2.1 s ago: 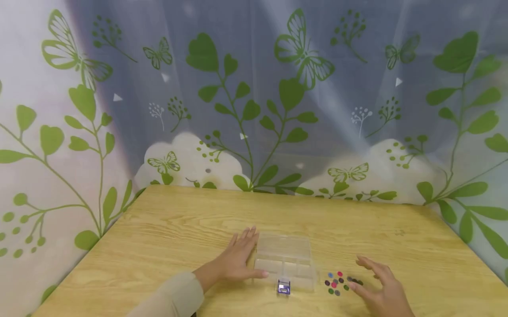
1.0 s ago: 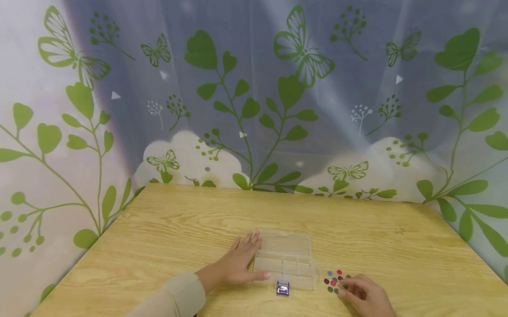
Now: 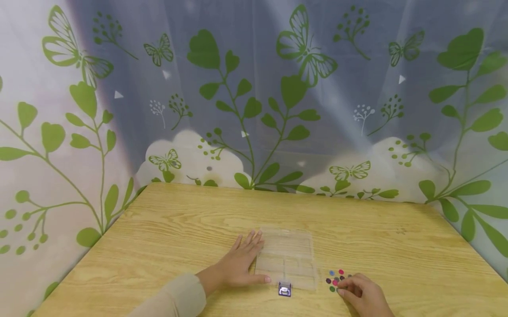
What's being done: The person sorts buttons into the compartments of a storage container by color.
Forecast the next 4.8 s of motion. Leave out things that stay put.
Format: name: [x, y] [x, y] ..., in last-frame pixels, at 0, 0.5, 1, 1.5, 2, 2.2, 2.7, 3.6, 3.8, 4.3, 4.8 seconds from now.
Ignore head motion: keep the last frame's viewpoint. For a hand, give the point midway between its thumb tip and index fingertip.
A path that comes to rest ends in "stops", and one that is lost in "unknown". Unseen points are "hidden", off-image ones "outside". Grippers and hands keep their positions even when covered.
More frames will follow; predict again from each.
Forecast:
small gray button: hidden hidden hidden hidden hidden [340, 285] [338, 280] [328, 272] [325, 270] [317, 264] [308, 259]
right hand: [335, 284] [335, 283] [334, 282] [334, 283] [336, 280] [338, 277] [338, 275] [326, 267] [325, 265] [317, 260] [308, 255]

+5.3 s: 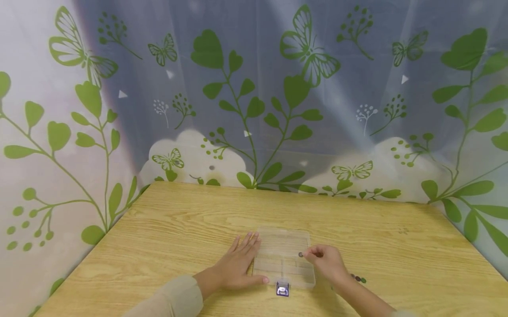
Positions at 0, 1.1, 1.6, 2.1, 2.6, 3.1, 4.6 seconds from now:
small gray button: [301, 254] [274, 251] [269, 254] [269, 265] stops
right hand: [302, 250] [278, 247] [272, 250] [271, 249] [277, 241] [286, 239] [317, 249]

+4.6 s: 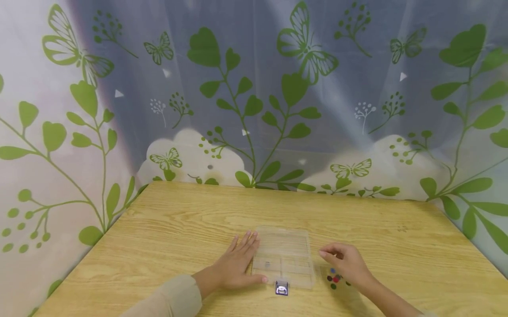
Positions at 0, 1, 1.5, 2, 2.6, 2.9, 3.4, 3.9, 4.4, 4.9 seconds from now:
small gray button: [337, 276] [337, 276] [337, 276] [337, 276] [336, 276] [336, 276] [336, 275] [338, 274] [337, 273] [330, 268]
right hand: [316, 248] [331, 263] [332, 270] [332, 272] [332, 272] [332, 272] [333, 272] [336, 269] [336, 267] [330, 264]

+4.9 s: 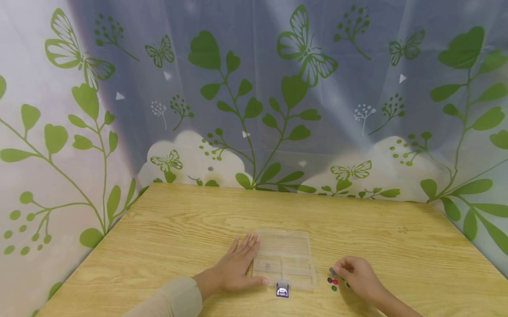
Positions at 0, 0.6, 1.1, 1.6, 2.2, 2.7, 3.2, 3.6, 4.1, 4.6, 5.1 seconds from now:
small gray button: [331, 269] [320, 264] [309, 261] [299, 255] [282, 253] [279, 257] [276, 259] [279, 263] stops
right hand: [331, 265] [320, 261] [310, 256] [300, 250] [285, 249] [281, 252] [279, 255] [277, 253] [281, 250] [294, 247] [305, 247]

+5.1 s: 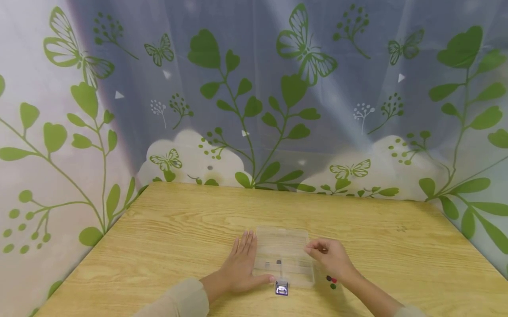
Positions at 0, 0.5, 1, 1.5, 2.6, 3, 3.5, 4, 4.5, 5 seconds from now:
right hand: [304, 245] [315, 250] [325, 253] [334, 257] [345, 263] stops

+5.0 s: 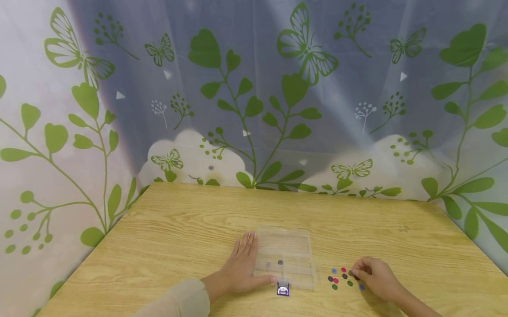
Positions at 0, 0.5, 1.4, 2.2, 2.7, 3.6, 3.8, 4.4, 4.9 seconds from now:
small gray button: [351, 272] [350, 269] [340, 262] [327, 260] [320, 258] [301, 254] [298, 254] [287, 252] [275, 252]
right hand: [348, 267] [349, 265] [339, 259] [326, 258] [320, 254] [302, 250] [299, 250] [289, 248] [278, 248]

